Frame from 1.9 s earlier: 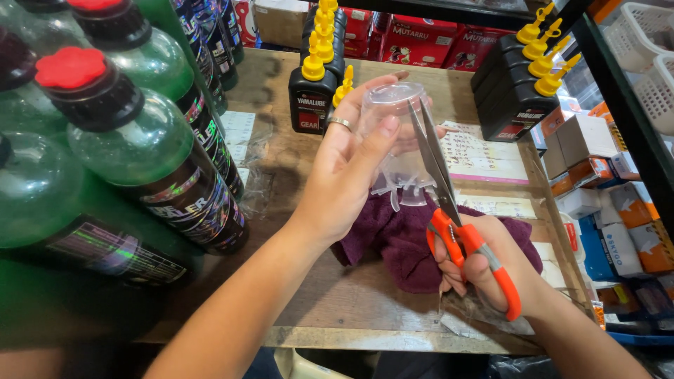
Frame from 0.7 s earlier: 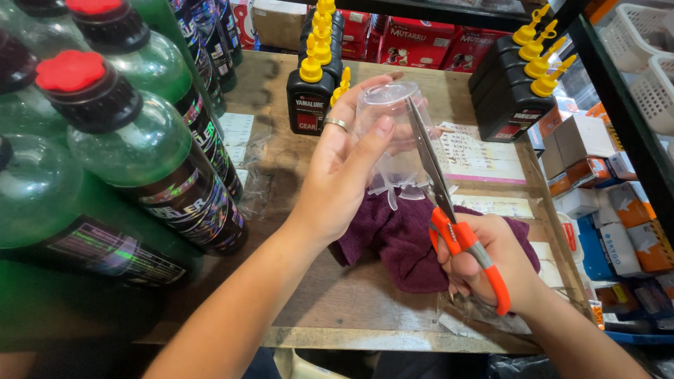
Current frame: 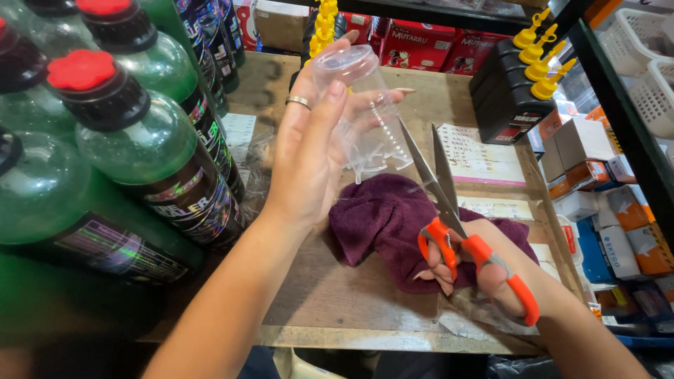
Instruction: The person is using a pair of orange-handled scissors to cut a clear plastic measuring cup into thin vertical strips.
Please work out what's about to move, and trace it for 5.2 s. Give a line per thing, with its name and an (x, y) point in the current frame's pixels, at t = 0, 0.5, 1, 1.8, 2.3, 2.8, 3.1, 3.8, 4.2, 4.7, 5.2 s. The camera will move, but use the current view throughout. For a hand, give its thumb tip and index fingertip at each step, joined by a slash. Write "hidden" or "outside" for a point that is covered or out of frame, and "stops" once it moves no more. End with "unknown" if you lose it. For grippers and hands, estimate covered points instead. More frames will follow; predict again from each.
clear plastic cup: (362, 109) (376, 121) (378, 123) (399, 137) (398, 137) (373, 121) (359, 111) (380, 124) (376, 122) (378, 120) (398, 135)
left hand: (337, 92)/(345, 43) (355, 102)/(363, 54) (358, 105)/(368, 55) (387, 124)/(394, 74) (383, 120)/(392, 74) (349, 96)/(370, 55) (329, 86)/(352, 48) (358, 105)/(373, 61) (355, 101)/(368, 59) (360, 105)/(369, 60) (383, 120)/(394, 75)
right hand: (501, 266)/(445, 275) (485, 262)/(437, 271) (480, 260)/(439, 275) (460, 256)/(442, 259) (458, 257)/(449, 263) (482, 269)/(442, 268) (454, 296)/(436, 277) (499, 267)/(442, 279) (494, 268)/(440, 277) (496, 265)/(437, 272) (471, 269)/(440, 268)

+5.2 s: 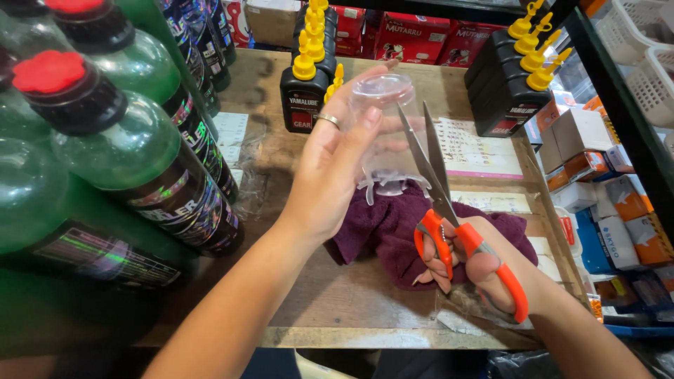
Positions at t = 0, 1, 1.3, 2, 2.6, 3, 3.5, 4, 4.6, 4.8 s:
clear plastic cup: (390, 132) (391, 130) (395, 131) (394, 135) (395, 134) (397, 134) (395, 134) (393, 134) (352, 113) (360, 116)
orange-handled scissors: (443, 206) (448, 205) (454, 207) (453, 207) (452, 208) (455, 207) (454, 206) (452, 206) (440, 224) (437, 219)
left hand: (374, 116)/(384, 70) (380, 122)/(383, 68) (383, 125)/(387, 69) (386, 128)/(393, 73) (385, 127)/(390, 73) (385, 127)/(391, 71) (387, 126)/(390, 72) (381, 123)/(390, 72) (325, 96)/(340, 43) (339, 101)/(349, 48)
right hand: (466, 266)/(435, 265) (466, 257)/(446, 253) (510, 258)/(452, 265) (466, 252)/(452, 257) (501, 260)/(452, 262) (507, 262)/(451, 260) (449, 257)/(451, 260) (450, 262)/(455, 259) (471, 289)/(430, 276) (506, 270)/(424, 272)

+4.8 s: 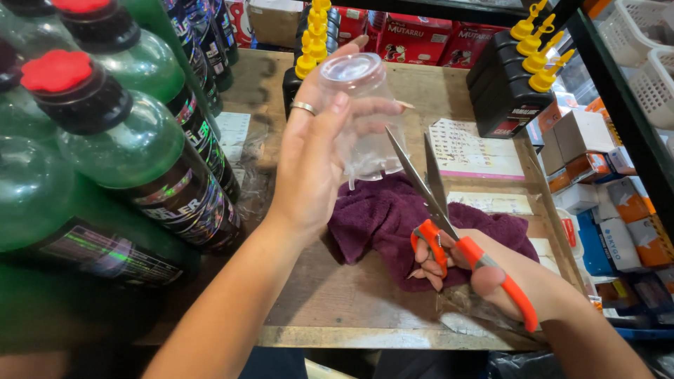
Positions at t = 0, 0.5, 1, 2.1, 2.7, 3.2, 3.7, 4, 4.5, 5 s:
clear plastic cup: (363, 116) (368, 118) (361, 113) (362, 112) (364, 114) (368, 117) (390, 131) (397, 139) stops
orange-handled scissors: (440, 219) (442, 214) (443, 212) (451, 206) (447, 212) (444, 214) (451, 210) stops
left hand: (342, 101)/(353, 48) (351, 108)/(360, 51) (346, 104)/(344, 49) (342, 103)/(339, 49) (343, 103)/(347, 51) (349, 106)/(353, 52) (370, 115)/(385, 69) (381, 125)/(397, 77) stops
right hand: (509, 271)/(426, 272) (493, 267)/(427, 259) (495, 264)/(427, 260) (503, 255)/(430, 255) (512, 265)/(456, 272) (502, 265)/(443, 275) (491, 266)/(446, 266) (503, 257)/(442, 265) (510, 268)/(444, 265) (468, 269)/(451, 262)

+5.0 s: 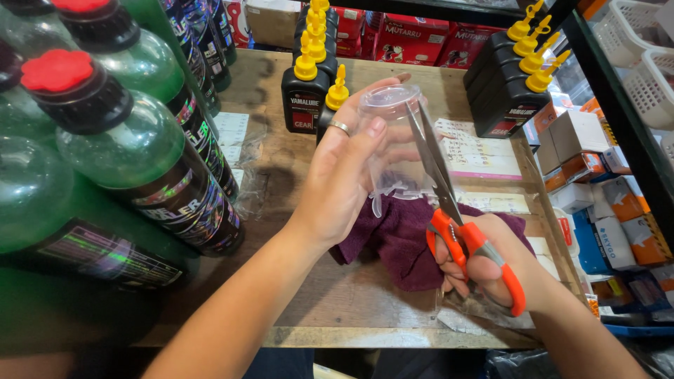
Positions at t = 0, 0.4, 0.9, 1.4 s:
right hand: (465, 271)/(448, 263) (466, 268)/(450, 260) (449, 261)/(454, 263) (458, 260)/(454, 261)

